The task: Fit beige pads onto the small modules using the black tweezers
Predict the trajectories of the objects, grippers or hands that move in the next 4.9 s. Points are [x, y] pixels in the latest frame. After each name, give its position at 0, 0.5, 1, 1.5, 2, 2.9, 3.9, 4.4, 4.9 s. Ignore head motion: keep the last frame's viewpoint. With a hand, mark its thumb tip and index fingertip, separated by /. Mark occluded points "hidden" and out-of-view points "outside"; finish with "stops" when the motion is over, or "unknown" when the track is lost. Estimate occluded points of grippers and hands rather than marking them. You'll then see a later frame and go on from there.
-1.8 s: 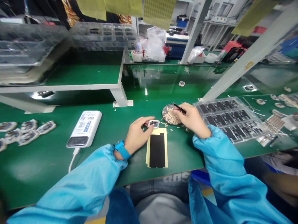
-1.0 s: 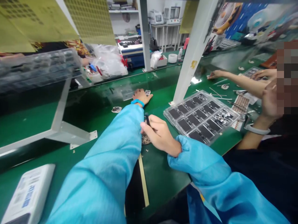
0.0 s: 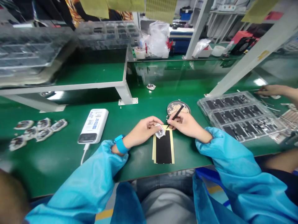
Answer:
black tweezers: [176, 116] [176, 116] [179, 114] [177, 120] [177, 121] [181, 115] [216, 102] [294, 122] [284, 115]
small white module: [160, 132] [160, 131] [162, 130] [159, 131] [159, 131] [159, 121] [170, 118] [169, 122] [173, 132]
left hand: [163, 127]/[163, 125] [160, 130]/[165, 125] [161, 130]/[162, 127] [161, 128]/[161, 126] [162, 128]/[162, 125] [158, 118]/[159, 113] [161, 122]/[157, 110] [161, 121]/[160, 120] [166, 125]/[162, 127]
right hand: [167, 122]/[169, 120] [167, 124]/[168, 122] [169, 122]/[170, 120] [168, 127]/[167, 125] [168, 127]/[166, 124] [174, 123]/[172, 121] [219, 97]/[200, 105] [278, 121]/[285, 127] [257, 114]/[262, 116]

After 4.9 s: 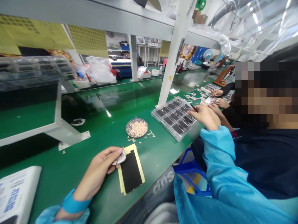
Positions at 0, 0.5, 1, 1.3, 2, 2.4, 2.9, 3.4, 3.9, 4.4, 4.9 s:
black tweezers: [194, 108] [135, 119] [127, 136] [127, 136] [128, 135] [127, 136] [128, 136] [129, 140] [128, 140] [123, 146] [129, 143]
small white module: [119, 157] [111, 154] [112, 147] [113, 147] [113, 147] [113, 147] [114, 147] [114, 148] [114, 148] [113, 150] [116, 152]
small black circuit board: hidden [122, 125] [112, 146] [113, 146] [114, 147] [113, 147] [114, 147] [114, 148] [114, 148] [113, 150] [116, 151]
left hand: [123, 149]/[123, 153] [107, 143]/[116, 147] [107, 150]/[112, 140] [113, 155]/[113, 140] [115, 152]/[113, 140] [116, 152]/[113, 140] [117, 151]/[113, 140] [116, 152]/[115, 141] [115, 151]/[115, 142] [116, 154]/[116, 143] [121, 154]/[119, 144]
right hand: [183, 112]/[188, 112] [124, 130]/[124, 121] [117, 149]/[121, 147] [116, 150]/[121, 147] [118, 148]/[123, 146] [116, 146]/[124, 147] [116, 146]/[124, 146] [117, 147]/[118, 142] [118, 149]/[117, 143] [120, 153]/[115, 147] [119, 149]/[120, 148]

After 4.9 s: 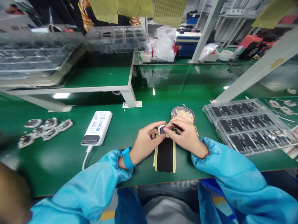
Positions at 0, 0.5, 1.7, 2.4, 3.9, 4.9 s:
black tweezers: [177, 128] [177, 128] [177, 122] [175, 122] [174, 124] [176, 119]
small white module: [162, 129] [163, 130] [161, 125] [161, 125] [161, 127] [163, 123]
small black circuit board: [162, 129] [163, 130] [161, 125] [161, 126] [161, 127] [163, 123]
left hand: [166, 135]/[164, 123] [166, 135]/[165, 124] [165, 132]/[161, 117] [163, 131]/[162, 118] [165, 129]/[164, 124] [166, 127]/[166, 120]
right hand: [166, 129]/[166, 128] [168, 129]/[167, 126] [167, 128]/[166, 129] [166, 127]/[166, 129] [164, 127]/[165, 126] [163, 124]/[169, 124]

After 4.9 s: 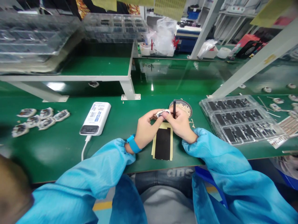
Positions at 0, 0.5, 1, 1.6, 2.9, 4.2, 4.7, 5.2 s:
black tweezers: [175, 110] [174, 108] [176, 111] [171, 118] [187, 103] [173, 109] [171, 109] [176, 106]
small white module: [162, 114] [162, 111] [163, 115] [161, 117] [169, 80] stops
left hand: [164, 117]/[164, 111] [163, 114]/[162, 109] [161, 119]/[164, 115] [160, 120]/[162, 117] [155, 94]/[147, 87] [165, 110]/[168, 109] [166, 110]/[166, 108] [169, 101]/[160, 105]
right hand: [162, 114]/[167, 115] [161, 112]/[164, 108] [168, 115]/[167, 113] [165, 121]/[163, 117] [181, 103]/[181, 102] [174, 109]/[172, 109] [174, 110]/[172, 109] [177, 108]/[175, 108]

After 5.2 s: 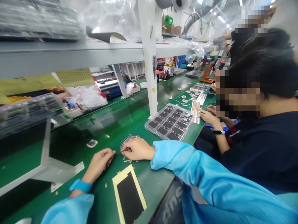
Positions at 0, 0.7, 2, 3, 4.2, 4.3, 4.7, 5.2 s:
black tweezers: [122, 151] [123, 149] [124, 150] [124, 152] [122, 156] [122, 156] [123, 159] [122, 161]
left hand: [115, 150]/[109, 159] [118, 151]/[118, 156] [119, 152]/[118, 154] [119, 152]/[117, 154] [119, 151]/[117, 153] stops
right hand: [123, 153]/[123, 153] [124, 151]/[124, 148] [125, 151]/[125, 149] [124, 155]/[123, 153] [124, 158]/[123, 156] [124, 159]/[123, 157] [124, 161]/[123, 160] [124, 162]/[123, 162]

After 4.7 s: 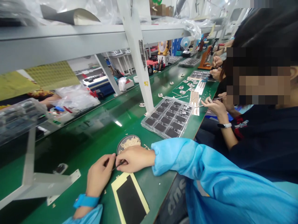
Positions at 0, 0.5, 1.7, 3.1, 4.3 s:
black tweezers: [119, 164] [118, 167] [118, 166] [120, 135] [127, 156]
small white module: [142, 105] [142, 105] [142, 105] [135, 113] [93, 199]
left hand: [115, 155]/[115, 159] [115, 156]/[116, 158] [115, 156]/[114, 157] [138, 115]/[133, 114] [114, 184]/[112, 171]
right hand: [119, 168]/[118, 167] [119, 170]/[119, 168] [119, 171]/[118, 169] [118, 144]/[121, 155] [117, 172]/[120, 168]

